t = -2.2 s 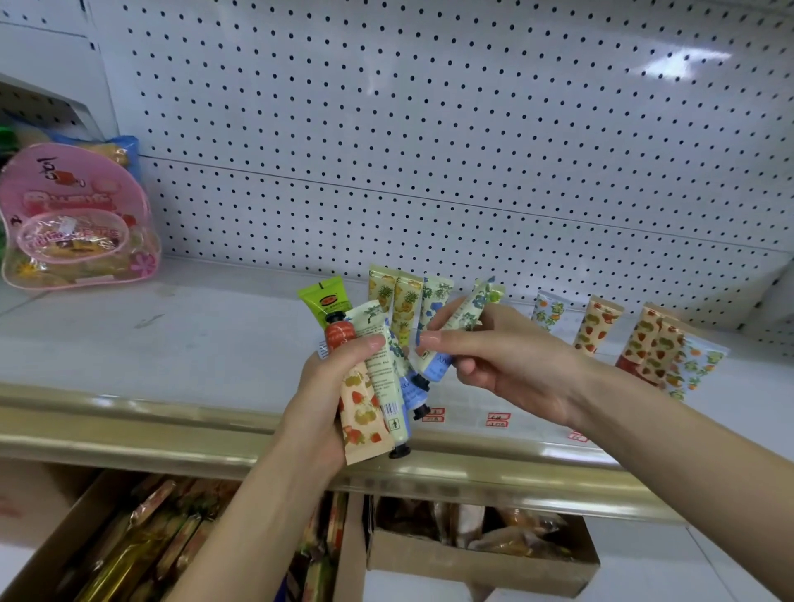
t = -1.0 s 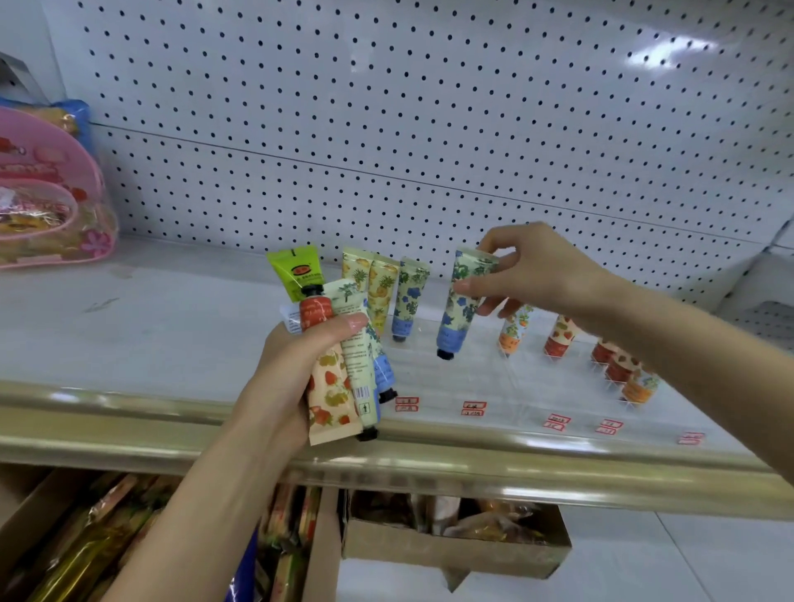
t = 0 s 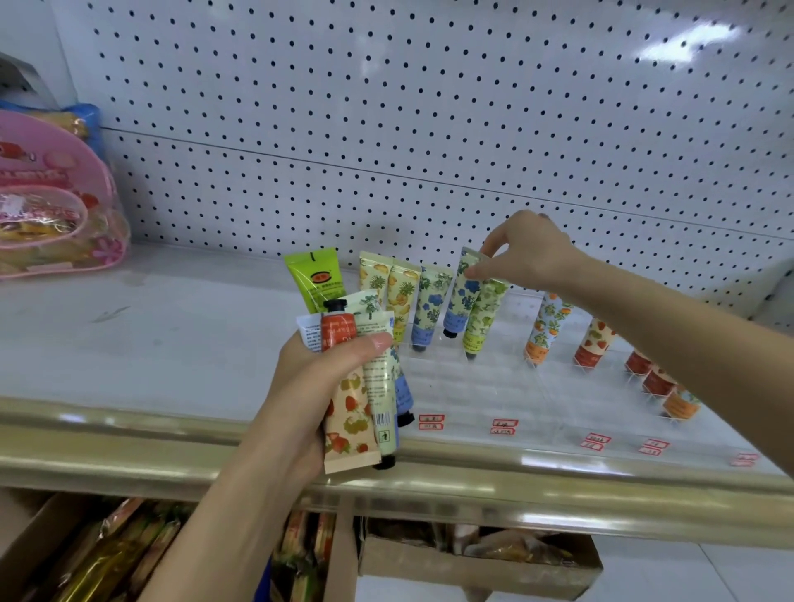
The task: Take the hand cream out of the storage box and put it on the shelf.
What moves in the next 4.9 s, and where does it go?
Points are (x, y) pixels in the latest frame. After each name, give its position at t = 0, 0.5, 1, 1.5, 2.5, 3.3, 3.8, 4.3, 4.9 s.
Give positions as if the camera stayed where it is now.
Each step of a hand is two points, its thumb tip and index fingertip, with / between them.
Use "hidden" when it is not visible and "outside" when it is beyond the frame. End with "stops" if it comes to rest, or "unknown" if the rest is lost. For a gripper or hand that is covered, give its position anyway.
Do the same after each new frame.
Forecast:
blue floral hand cream tube: (463, 293) (455, 314) (457, 320) stops
blue floral hand cream tube: (380, 385) (378, 384) (381, 382) (442, 405) (477, 360) (470, 356) (480, 334) (457, 301) (443, 313)
large lime green tube: (320, 283) (318, 282) (320, 277) (370, 294) hidden hidden (415, 375) (369, 366) (354, 363)
strawberry hand cream tube: (347, 391) (344, 390) (346, 388) (395, 407) hidden hidden (405, 414) (358, 403) (345, 397)
light blue orange-print hand cream tube: (310, 333) (307, 331) (308, 327) (360, 350) hidden hidden (371, 354) (325, 344) (311, 341)
left hand: (395, 350)/(392, 324) (393, 348)/(391, 322) (408, 349)/(394, 319) (446, 358)/(447, 337) unknown
right hand: (460, 269)/(479, 268) (452, 286)/(465, 277) (472, 261)/(468, 240) (445, 315)/(433, 317) (466, 290)/(469, 305) (471, 290)/(457, 308) (482, 299)/(482, 288) (454, 275)/(464, 276) (450, 284)/(457, 285)

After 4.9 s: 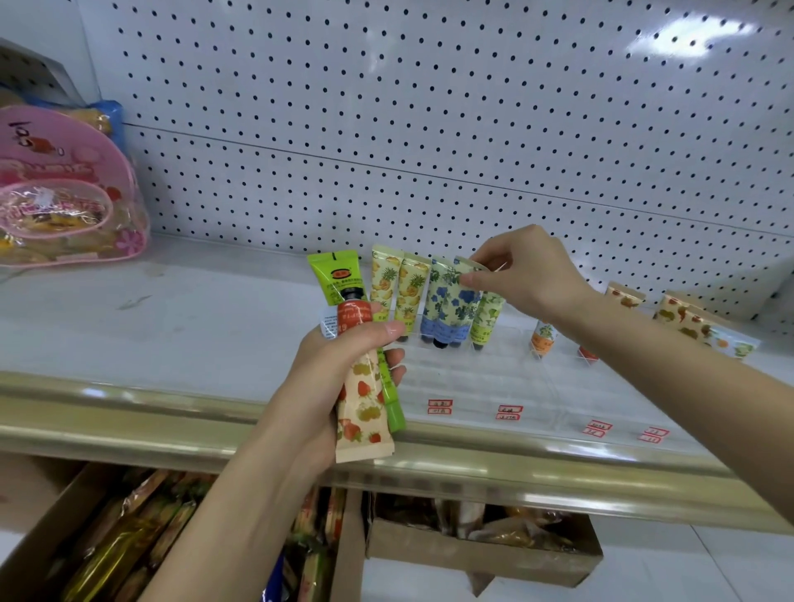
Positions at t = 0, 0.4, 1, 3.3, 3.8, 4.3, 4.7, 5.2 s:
blue floral hand cream tube: (453, 303) (437, 316) stops
large lime green tube: (370, 348) (367, 344) (378, 347) outside outside outside outside (766, 292)
strawberry hand cream tube: (361, 379) (357, 381) (364, 387) outside outside (776, 545) outside (746, 396)
light blue orange-print hand cream tube: (330, 326) (326, 327) (338, 332) hidden (787, 550) (734, 521) (747, 483) (706, 403)
left hand: (408, 334)/(402, 311) (406, 338)/(400, 307) (433, 354)/(406, 306) outside outside outside outside (786, 366)/(746, 349)
right hand: (460, 276)/(465, 277) (439, 292)/(447, 286) (438, 289)/(447, 287) outside outside outside outside (790, 259)/(788, 255)

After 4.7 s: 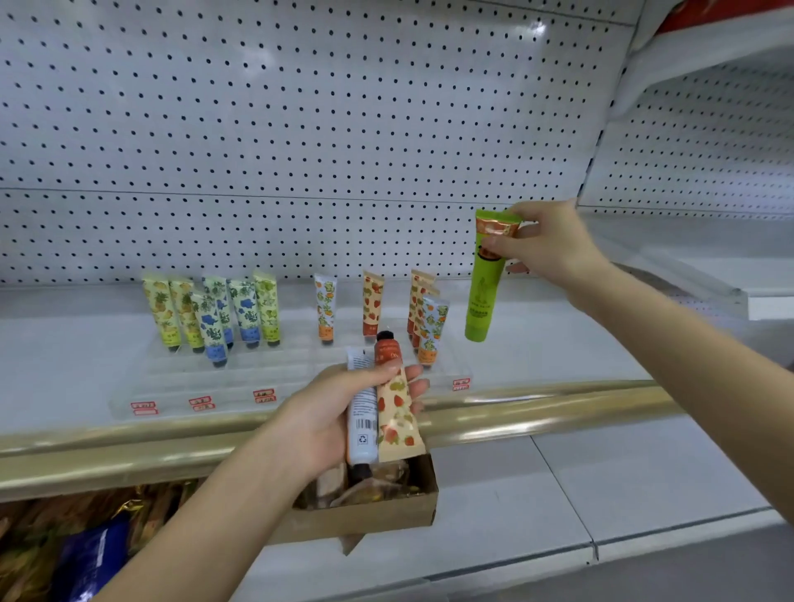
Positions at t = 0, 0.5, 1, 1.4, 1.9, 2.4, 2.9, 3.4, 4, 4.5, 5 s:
large lime green tube: (488, 274) (463, 262) (450, 271) (444, 266) (445, 274) (447, 275) (437, 275) stops
strawberry hand cream tube: (395, 400) (380, 350) (369, 348) (358, 341) (357, 341) (369, 344) (361, 342) (307, 359) (388, 285) (400, 283) (396, 305)
light blue orange-print hand cream tube: (362, 411) (350, 359) (339, 357) (328, 351) (327, 351) (339, 353) (328, 360) (249, 401) (285, 375) (279, 364) (279, 370)
left hand: (408, 377)/(418, 370) (390, 323)/(399, 312) (378, 321)/(388, 307) (364, 313)/(378, 303) (361, 312)/(376, 302) (375, 317)/(389, 311) (359, 318)/(365, 312) (276, 344)/(284, 339) (313, 338)/(323, 337) (299, 316)/(314, 318) (302, 323)/(301, 337)
right hand: (480, 238)/(493, 233) (469, 234)/(470, 231) (449, 249)/(451, 250) (444, 244)/(441, 246) (448, 251)/(444, 257) (447, 249)/(452, 257) (382, 306)/(381, 331) (312, 366)/(312, 374) (383, 268)/(399, 268) (393, 261)/(409, 258) (387, 284)/(397, 274)

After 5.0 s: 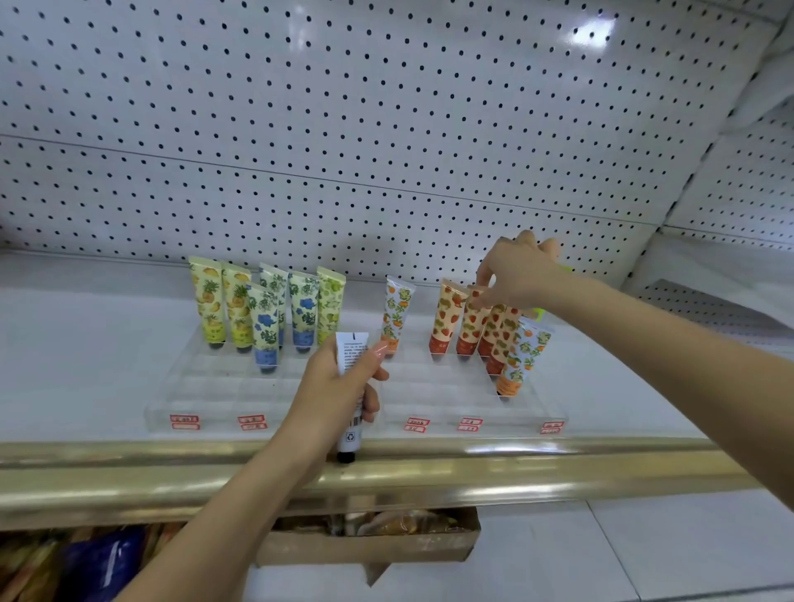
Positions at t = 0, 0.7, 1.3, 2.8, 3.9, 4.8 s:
light blue orange-print hand cream tube: (351, 395) (365, 393) (398, 441) (568, 390) (532, 380) (550, 429)
left hand: (383, 340)/(380, 357) (400, 349)/(404, 355) (451, 389)/(455, 397) (504, 438)/(475, 382) (454, 477)/(423, 388) (469, 539)/(436, 424)
right hand: (468, 297)/(479, 286) (477, 290)/(476, 268) (399, 373)/(415, 380) (574, 361)/(596, 364) (531, 359)/(546, 350) (538, 476)/(524, 396)

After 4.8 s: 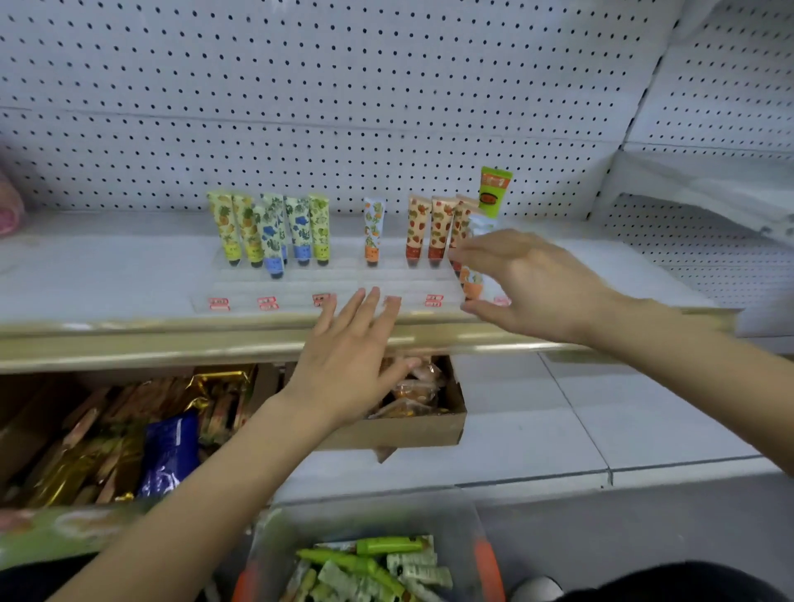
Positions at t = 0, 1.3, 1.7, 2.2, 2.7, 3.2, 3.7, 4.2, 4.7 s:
left hand: (419, 351)/(398, 287) (279, 599)/(250, 554) (277, 598)/(251, 555) (276, 596)/(251, 554) (288, 580)/(269, 547) (304, 564)/(321, 567) (249, 589)/(268, 581) outside outside
right hand: (463, 302)/(458, 257) outside/(356, 592) outside outside outside outside outside outside outside

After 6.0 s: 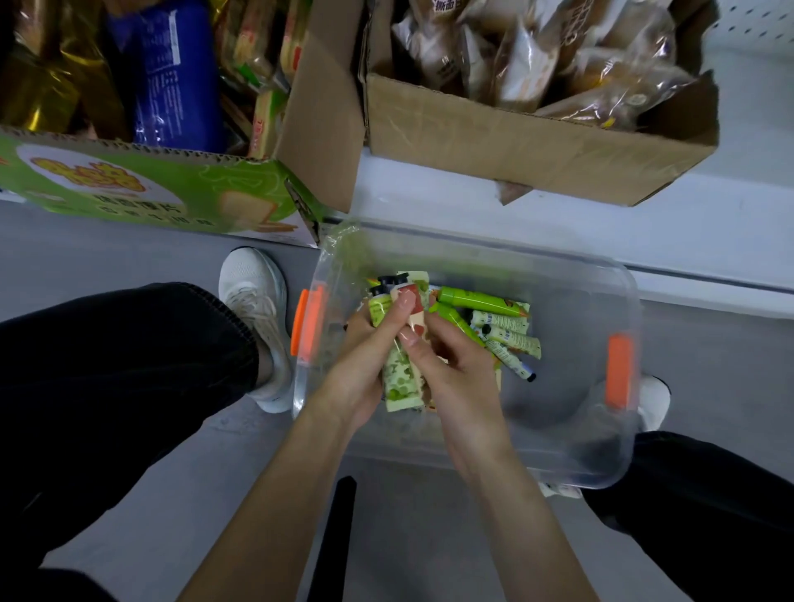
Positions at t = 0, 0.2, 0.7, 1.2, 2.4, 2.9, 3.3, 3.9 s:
bunch of green and blue floral hand cream tubes: (397, 343) (397, 343) (362, 340) (371, 355) (352, 362) (392, 351) (413, 294) (397, 248)
strawberry hand cream tube: (414, 333) (419, 335) (374, 338) (383, 353) (365, 358) (405, 348) (447, 288) (434, 229)
pair of pineapple and blue floral hand cream tubes: hidden hidden hidden hidden (440, 401) (488, 316) (504, 255) (548, 162)
left hand: (414, 296)/(430, 302) (422, 286)/(423, 303) (387, 316)/(393, 303) (396, 338)/(407, 330) (374, 337)/(383, 325) (414, 311)/(415, 290) (476, 226)/(463, 212) (442, 119)/(495, 128)
right hand: (400, 330)/(394, 309) (421, 327)/(412, 303) (477, 326)/(475, 312) (441, 385)/(455, 357) (427, 394)/(444, 375) (493, 330)/(461, 325) (505, 261)/(455, 263) (527, 162)/(482, 175)

